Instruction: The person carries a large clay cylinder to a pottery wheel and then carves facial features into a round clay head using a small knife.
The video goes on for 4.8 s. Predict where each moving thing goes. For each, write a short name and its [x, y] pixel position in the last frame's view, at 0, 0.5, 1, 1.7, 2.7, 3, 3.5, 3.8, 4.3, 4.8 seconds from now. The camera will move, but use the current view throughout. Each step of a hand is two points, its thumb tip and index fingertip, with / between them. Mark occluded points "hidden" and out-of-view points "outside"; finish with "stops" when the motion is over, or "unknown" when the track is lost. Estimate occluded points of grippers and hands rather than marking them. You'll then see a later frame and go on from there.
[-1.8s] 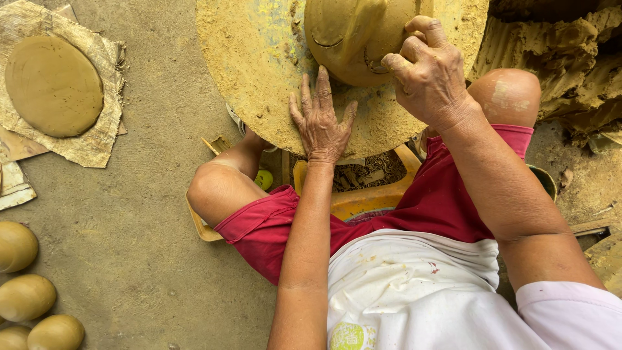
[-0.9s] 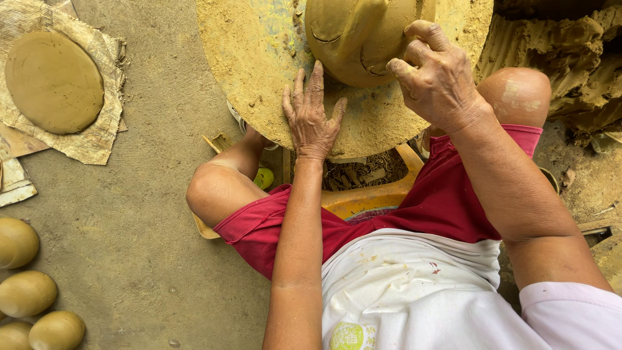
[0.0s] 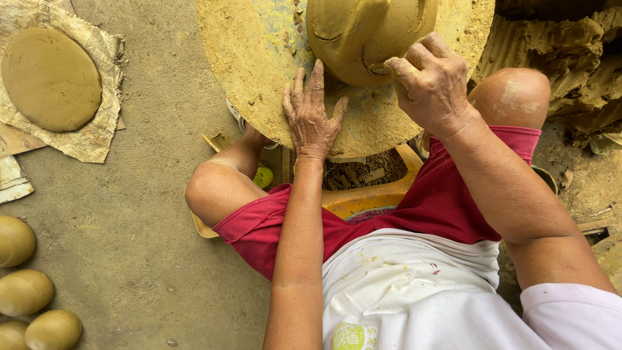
round clay head with carved face: [370, 29] [370, 29] [370, 29] [370, 29] [349, 25] [339, 25] outside outside stops
round pottery wheel: [344, 29] [344, 29] [350, 21] [349, 13] [346, 12] [344, 9] outside outside outside outside
small carving knife: [384, 68] [385, 101] [438, 55] [492, 20] outside outside outside outside outside outside
left hand: [347, 98]/[319, 63] [347, 103]/[323, 82] [351, 105]/[347, 112] [312, 99]/[308, 94] [245, 79]/[230, 89] [247, 68]/[228, 81] [250, 64]/[235, 51] [258, 62]/[264, 42] [275, 83]/[273, 65] [284, 80]/[282, 64]
right hand: [396, 70]/[393, 65] [390, 106]/[399, 102] [450, 46]/[446, 51] [492, 26]/[496, 17] outside outside outside outside outside outside

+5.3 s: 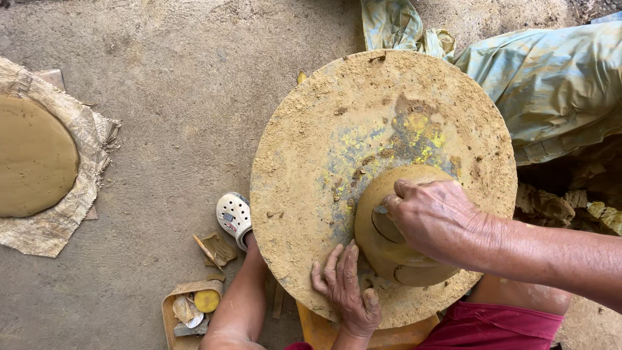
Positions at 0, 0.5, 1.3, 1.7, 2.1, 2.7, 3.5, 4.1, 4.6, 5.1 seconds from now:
small carving knife: [382, 209] [379, 211] hidden hidden hidden hidden hidden hidden [381, 214] [373, 188]
left hand: [371, 287]/[351, 247] [373, 287]/[354, 248] [371, 285]/[351, 246] [369, 285]/[349, 245] [366, 283]/[346, 243] [360, 281]/[340, 240] [359, 280]/[339, 238] [328, 251]/[327, 247] [322, 238]/[318, 235] [322, 240]/[318, 235]
right hand: [386, 239]/[401, 205] [407, 225]/[399, 204] [404, 232]/[390, 208] [403, 239]/[387, 215] [411, 244]/[400, 224] [405, 239]/[384, 224] [414, 250]/[402, 227] [390, 236]/[372, 231] [403, 233]/[393, 221] [378, 188]/[378, 177]

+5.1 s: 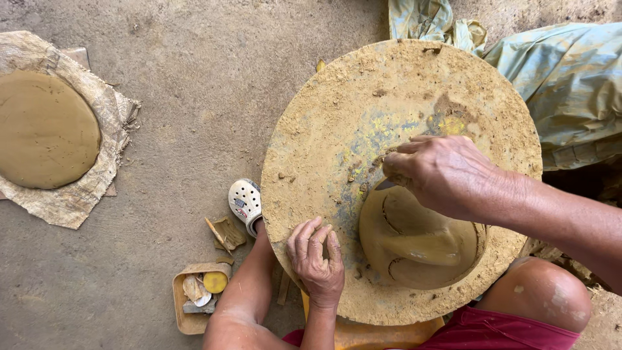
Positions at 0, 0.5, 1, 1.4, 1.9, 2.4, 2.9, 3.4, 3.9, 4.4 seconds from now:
round clay head with carved face: [422, 229] [422, 229] [422, 229] [422, 229] [422, 229] [422, 229] [422, 229] [422, 229] [413, 221] [449, 253]
small carving knife: [387, 184] [396, 196] [394, 199] [392, 206] [392, 216] [401, 216] outside [584, 293] [440, 126] [553, 227]
left hand: [331, 232]/[327, 227] [344, 242]/[341, 236] [353, 247]/[349, 241] [352, 246]/[348, 241] [351, 245]/[347, 239] [346, 242]/[343, 236] [415, 336]/[403, 328] [357, 304]/[351, 283] [373, 276]/[369, 248] [353, 276]/[357, 228]
right hand: [392, 184]/[393, 172] [402, 202]/[400, 184] [404, 207]/[407, 196] [416, 212]/[402, 198] [419, 227]/[406, 210] [409, 214]/[404, 206] outside [555, 304]/[564, 288] [427, 145]/[415, 153] [526, 219]/[499, 197]

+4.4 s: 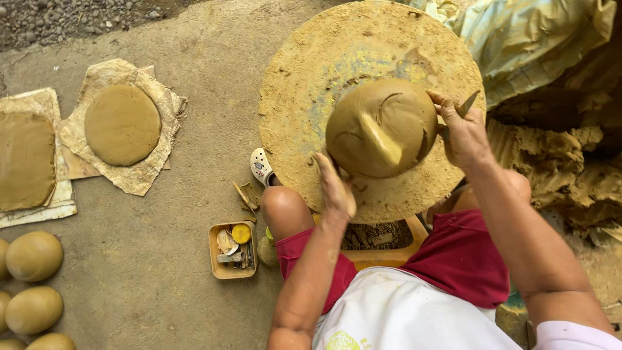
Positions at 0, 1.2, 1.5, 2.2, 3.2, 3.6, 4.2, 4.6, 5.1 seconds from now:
round clay head with carved face: [381, 128] [386, 119] [387, 124] [389, 125] [392, 115] [394, 100] [395, 90] stops
small carving knife: [466, 105] [462, 143] [466, 135] [413, 55] [418, 193] [427, 170] [470, 139] [409, 131] [401, 126]
left hand: [314, 154]/[329, 141] [288, 131]/[319, 97] [292, 142]/[319, 107] [332, 170]/[359, 162] [397, 218]/[394, 207] [336, 153]/[327, 145] [349, 139]/[347, 141] [360, 139]/[339, 122] [362, 149]/[349, 123]
right hand: [441, 100]/[426, 94] [461, 126]/[446, 112] [461, 116]/[442, 106] [402, 72]/[400, 84] [424, 201]/[417, 191] [439, 181]/[435, 168] [480, 156]/[471, 137] [422, 142]/[419, 130] [409, 138]/[410, 128]

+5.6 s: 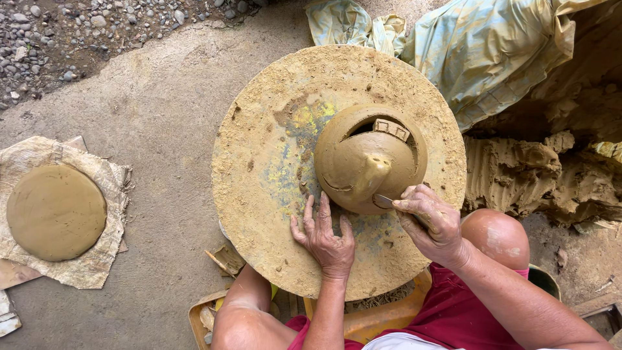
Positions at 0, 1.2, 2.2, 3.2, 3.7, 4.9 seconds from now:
small carving knife: [385, 201] [383, 205] [382, 243] [392, 209] [383, 193] [381, 189]
left hand: [344, 216]/[323, 192] [343, 217]/[324, 193] [369, 240]/[365, 233] [319, 211]/[295, 192] [336, 212]/[306, 193] [346, 215]/[313, 198]
right hand: [395, 213]/[396, 204] [394, 220]/[393, 210] [398, 251]/[394, 249] [398, 230]/[401, 211] [392, 230]/[394, 203] [397, 227]/[390, 197]

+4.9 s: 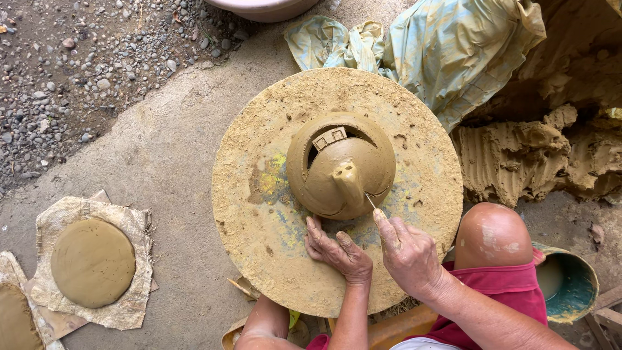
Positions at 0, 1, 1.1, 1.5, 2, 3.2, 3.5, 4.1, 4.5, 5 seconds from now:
small carving knife: [371, 202] [394, 234] [387, 251] [381, 204] [378, 204] [375, 207] [392, 217] [394, 223] [379, 212] [394, 221]
left hand: [342, 232]/[309, 219] [349, 251]/[320, 238] [362, 261]/[345, 245] [346, 247]/[334, 239] [340, 246]/[329, 236] [339, 245]/[332, 236] [338, 244]/[332, 236] [340, 245]/[335, 238] [344, 245]/[336, 237] [348, 245]/[339, 237]
right hand: [393, 237]/[379, 210] [411, 256]/[393, 234] [405, 266]/[389, 249] [417, 222]/[397, 204] [413, 221]/[390, 202] [406, 225]/[385, 205] [429, 235]/[399, 219] [422, 239]/[396, 222] [415, 234]/[388, 215] [429, 240]/[399, 226]

